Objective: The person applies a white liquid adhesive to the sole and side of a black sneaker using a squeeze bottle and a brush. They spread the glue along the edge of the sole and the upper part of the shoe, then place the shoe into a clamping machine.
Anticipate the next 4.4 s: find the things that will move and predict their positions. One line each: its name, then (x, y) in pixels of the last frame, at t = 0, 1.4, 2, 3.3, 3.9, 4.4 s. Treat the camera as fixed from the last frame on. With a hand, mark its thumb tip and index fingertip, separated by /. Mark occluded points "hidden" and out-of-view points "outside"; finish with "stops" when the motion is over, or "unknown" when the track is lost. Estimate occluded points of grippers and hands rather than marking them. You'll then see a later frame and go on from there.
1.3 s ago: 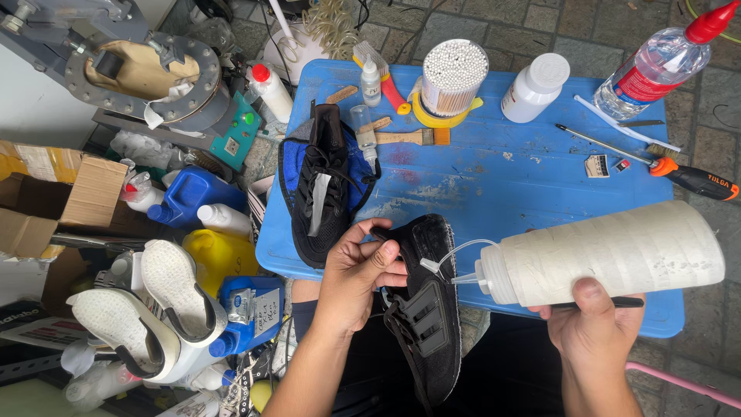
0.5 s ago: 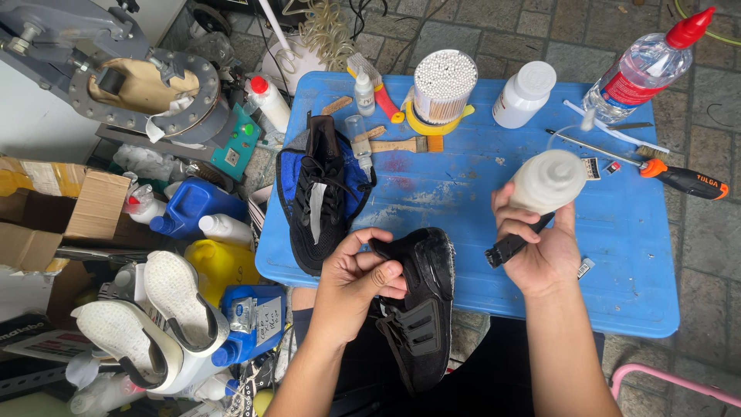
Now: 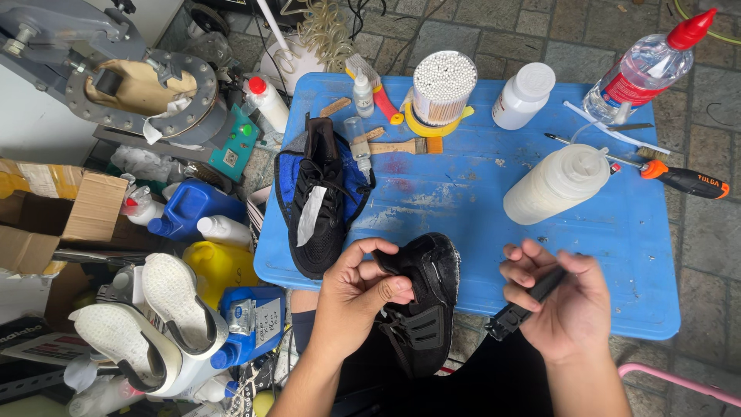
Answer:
black sneaker without sole: (425, 303) (450, 321) (444, 316) stops
black glue brush: (527, 302) (518, 288) (517, 299) (521, 315) (547, 285) (519, 276)
left hand: (403, 280)/(397, 251) (442, 307)/(428, 286) (438, 299)/(424, 284) (424, 287)/(416, 273) (413, 274)/(409, 265) (421, 280)/(417, 268)
right hand: (572, 249)/(528, 247) (492, 296)/(500, 278) (485, 300)/(494, 282) (483, 309)/(488, 288) (515, 294)/(516, 279) (488, 278)/(496, 262)

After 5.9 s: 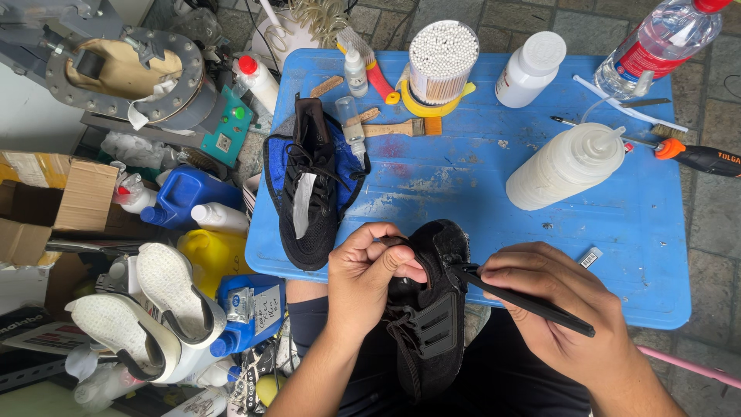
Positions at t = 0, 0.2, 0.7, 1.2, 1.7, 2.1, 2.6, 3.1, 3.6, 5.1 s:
black glue brush: (527, 302) (526, 305) (527, 283) (542, 294) (534, 303) (533, 306) (544, 266) (527, 259) (557, 281) (552, 291)
left hand: (407, 247)/(406, 237) (403, 242)/(405, 234) (416, 253)/(415, 245) (411, 245)/(412, 237) (405, 229)/(409, 228) (397, 222)/(403, 223) (388, 214)/(396, 217) (385, 215)/(394, 217) (398, 220)/(405, 225) (397, 219)/(405, 224)
right hand: (484, 293)/(491, 274) (486, 295)/(492, 279) (493, 277)/(494, 259) (505, 285)/(506, 273) (498, 293)/(499, 279) (500, 295)/(503, 284) (526, 277)/(522, 266) (533, 263)/(516, 258) (515, 278)/(523, 262) (516, 290)/(520, 274)

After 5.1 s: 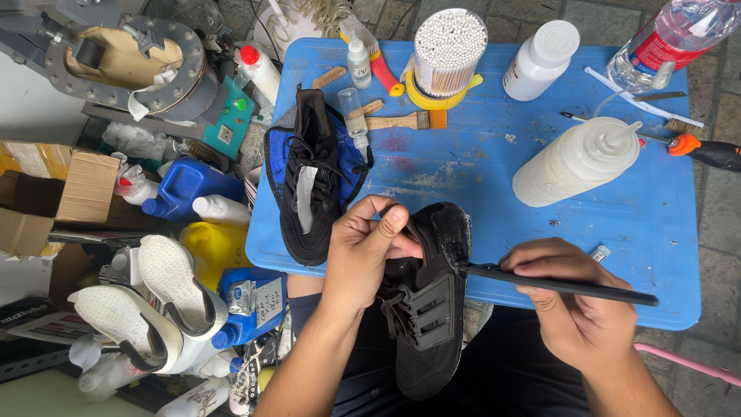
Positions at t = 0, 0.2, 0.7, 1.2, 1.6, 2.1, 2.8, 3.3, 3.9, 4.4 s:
black sneaker without sole: (431, 301) (433, 298) (434, 305) (432, 301) (433, 297) (426, 294) (429, 293) (429, 291) (427, 274) (427, 258)
black glue brush: (558, 285) (559, 299) (555, 301) (560, 299) (563, 302) (564, 257) (568, 285) (555, 335) (579, 286) (497, 279)
left hand: (398, 210)/(406, 215) (406, 215)/(410, 217) (396, 207)/(406, 216) (389, 200)/(401, 208) (381, 196)/(395, 202) (362, 193)/(382, 200) (369, 191)/(385, 202) (369, 190)/(383, 200) (366, 192)/(378, 195) (373, 209)/(371, 203)
right hand: (521, 283)/(525, 267) (518, 284)/(527, 272) (519, 289)/(523, 279) (527, 297)/(529, 283) (528, 303)/(530, 286) (550, 266)/(550, 250) (544, 293)/(547, 286) (513, 324)/(525, 303) (577, 296)/(559, 289) (460, 318)/(461, 268)

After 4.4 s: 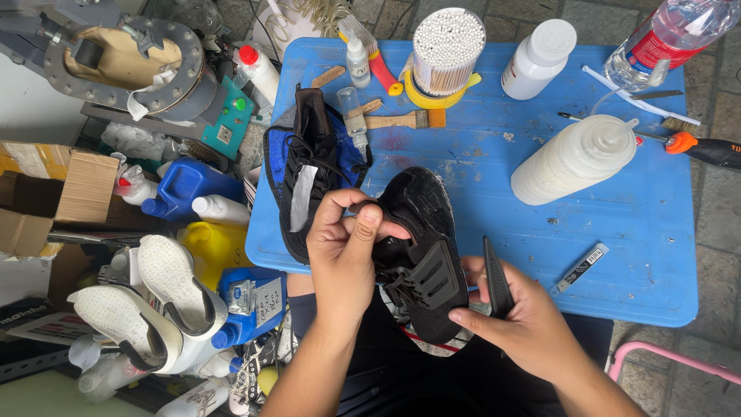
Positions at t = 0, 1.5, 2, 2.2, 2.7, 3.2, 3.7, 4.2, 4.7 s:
black sneaker without sole: (426, 257) (420, 252) (426, 247) (426, 239) (441, 250) (443, 251) (442, 249) (440, 243) (438, 237)
white glue squeeze bottle: (572, 161) (586, 159) (575, 160) (585, 186) (625, 216) (623, 220) (618, 215) (617, 218) (619, 228)
black glue brush: (497, 278) (546, 215) (548, 214) (569, 238) (649, 259) (658, 263) (655, 260) (653, 264) (655, 273)
left hand: (372, 208)/(371, 202) (407, 240)/(380, 232) (418, 250)/(391, 244) (418, 250)/(390, 244) (424, 249)/(392, 240) (428, 247)/(394, 238) (427, 244)/(395, 235) (423, 234)/(390, 226) (421, 228)/(389, 222)
right hand: (459, 317)/(461, 267) (630, 182)/(539, 175) (603, 173)/(550, 172) (632, 203)/(602, 170) (627, 253)/(637, 225) (617, 254)/(641, 219) (611, 251)/(640, 213) (611, 253)/(636, 222) (613, 262)/(637, 232)

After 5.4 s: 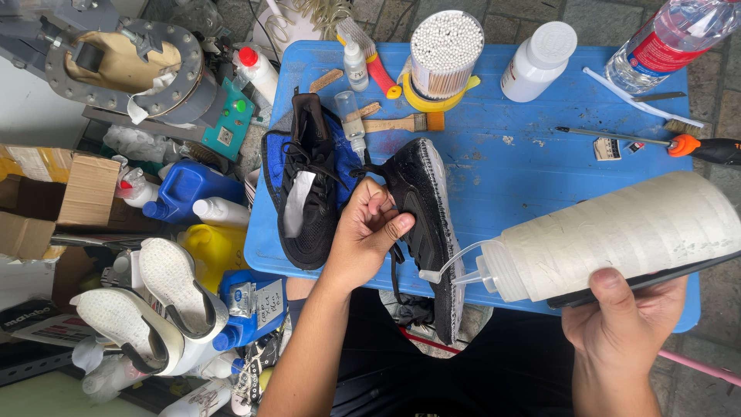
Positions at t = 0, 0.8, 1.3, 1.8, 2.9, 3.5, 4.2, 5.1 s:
black sneaker without sole: (428, 232) (428, 224) (426, 220) (422, 218) (427, 256) (431, 257) (430, 252) (432, 248)
white glue squeeze bottle: (609, 239) (612, 247) (604, 255) (601, 247) (572, 159) stops
black glue brush: (646, 279) (645, 287) (637, 291) (610, 288) (546, 263) (564, 276) (543, 298) (550, 283)
left hand: (411, 219)/(379, 215) (410, 207)/(376, 206) (407, 202)/(374, 200) (395, 194)/(363, 197) (417, 234)/(388, 227) (423, 240)/(395, 235) (420, 233)/(390, 226) (421, 230)/(388, 224)
right hand: (604, 272)/(626, 239) (605, 283)/(626, 252) (601, 287)/(617, 255) (624, 270)/(611, 237) (568, 258)/(556, 256) (554, 288)/(539, 258) (516, 295)/(515, 278) (523, 284)/(522, 268)

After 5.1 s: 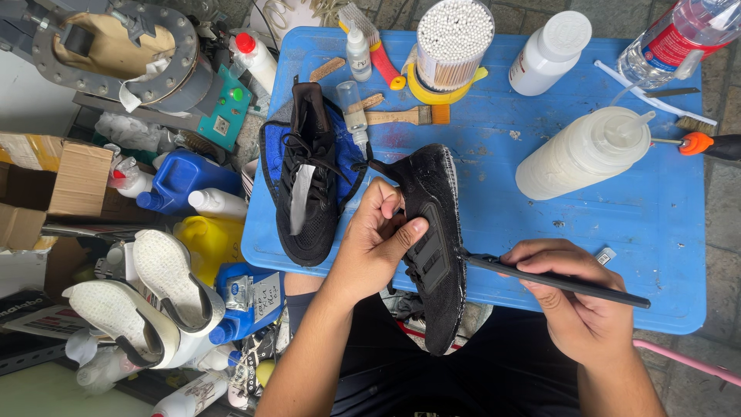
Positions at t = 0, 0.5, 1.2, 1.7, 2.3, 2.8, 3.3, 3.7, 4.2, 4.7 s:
black sneaker without sole: (435, 243) (434, 241) (435, 240) (435, 239) (437, 243) (440, 245) (439, 237) (440, 235) (442, 231) (444, 225)
black glue brush: (556, 280) (559, 290) (573, 292) (566, 297) (573, 283) (568, 296) (585, 285) (577, 287) (576, 291) (584, 299)
left hand: (424, 224)/(391, 218) (422, 220)/(388, 215) (421, 217)/(389, 213) (420, 212)/(390, 210) (427, 218)/(396, 211) (430, 219)/(402, 210) (426, 202)/(394, 200) (426, 201)/(394, 197) (427, 194)/(396, 191) (429, 186)/(398, 182)
right hand: (527, 281)/(527, 264) (533, 294)/(531, 276) (547, 293)/(549, 278) (542, 304)/(540, 291) (552, 282)/(554, 278) (557, 300)/(546, 298) (555, 287)/(568, 277) (551, 292)/(559, 277) (554, 299)/(560, 285) (560, 302)/(566, 294)

